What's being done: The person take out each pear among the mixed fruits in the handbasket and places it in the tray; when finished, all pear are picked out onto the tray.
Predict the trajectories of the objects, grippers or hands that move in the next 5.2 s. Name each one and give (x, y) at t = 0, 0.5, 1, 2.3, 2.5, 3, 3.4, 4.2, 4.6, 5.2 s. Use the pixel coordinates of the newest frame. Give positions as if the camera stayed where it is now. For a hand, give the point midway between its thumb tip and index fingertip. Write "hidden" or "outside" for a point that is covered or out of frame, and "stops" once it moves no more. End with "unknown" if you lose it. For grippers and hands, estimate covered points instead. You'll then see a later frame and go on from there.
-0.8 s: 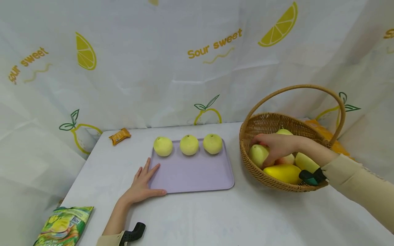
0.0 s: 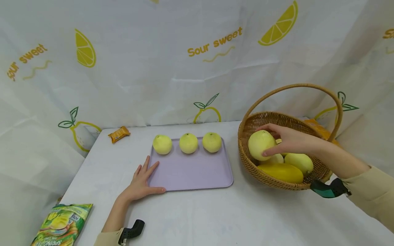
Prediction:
round yellow-green pear: (262, 146) (258, 143) (242, 145) (195, 166) (190, 167) (180, 170) (170, 171) (161, 171) stops
right hand: (265, 143) (261, 140) (245, 142) (197, 163) (192, 165) (182, 168) (172, 169) (165, 170) (165, 170) (174, 172)

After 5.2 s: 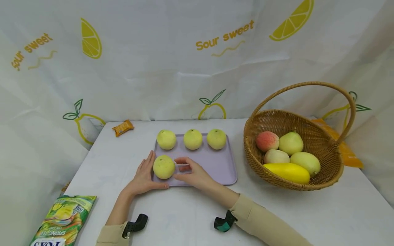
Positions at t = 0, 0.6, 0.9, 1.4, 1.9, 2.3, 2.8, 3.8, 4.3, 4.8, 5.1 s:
right hand: (178, 169) (198, 174) (207, 179) (226, 178) (260, 160) (279, 143) (292, 121) (298, 138) (295, 140) (295, 137) (295, 136)

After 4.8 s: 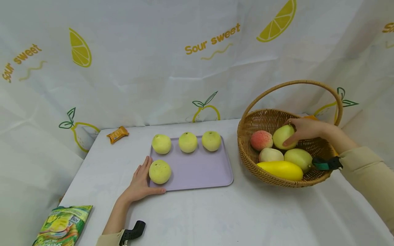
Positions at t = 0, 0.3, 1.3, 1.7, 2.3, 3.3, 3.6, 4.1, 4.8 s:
yellow-green pear with stem: (285, 137) (284, 136) (269, 142) (266, 143) (254, 146) (220, 159) (214, 162) (205, 169) (193, 171)
right hand: (288, 135) (287, 134) (272, 140) (270, 140) (256, 142) (221, 159) (216, 164) (207, 169) (194, 171)

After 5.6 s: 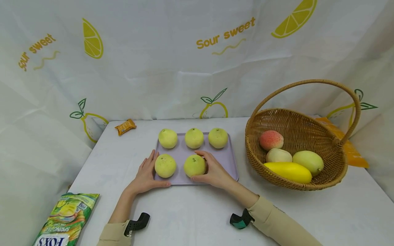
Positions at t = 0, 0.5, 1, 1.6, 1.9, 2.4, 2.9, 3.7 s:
right hand: (197, 165) (196, 166) (198, 166) (210, 166) (218, 167) (235, 161) (267, 150) (300, 152)

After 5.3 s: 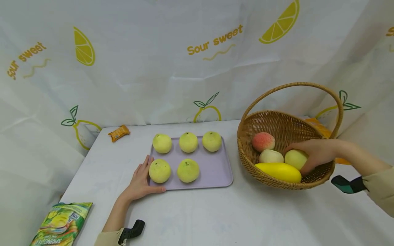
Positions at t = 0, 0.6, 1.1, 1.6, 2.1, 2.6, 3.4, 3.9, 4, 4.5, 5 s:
pale yellow-green pear: (298, 160) (292, 153) (280, 149) (268, 149) (253, 154) (233, 163) (216, 172) (214, 170) (214, 170) (214, 167) hidden
right hand: (297, 164) (293, 152) (283, 146) (273, 148) (255, 152) (236, 160) (220, 169) (219, 167) (219, 166) (219, 163) unknown

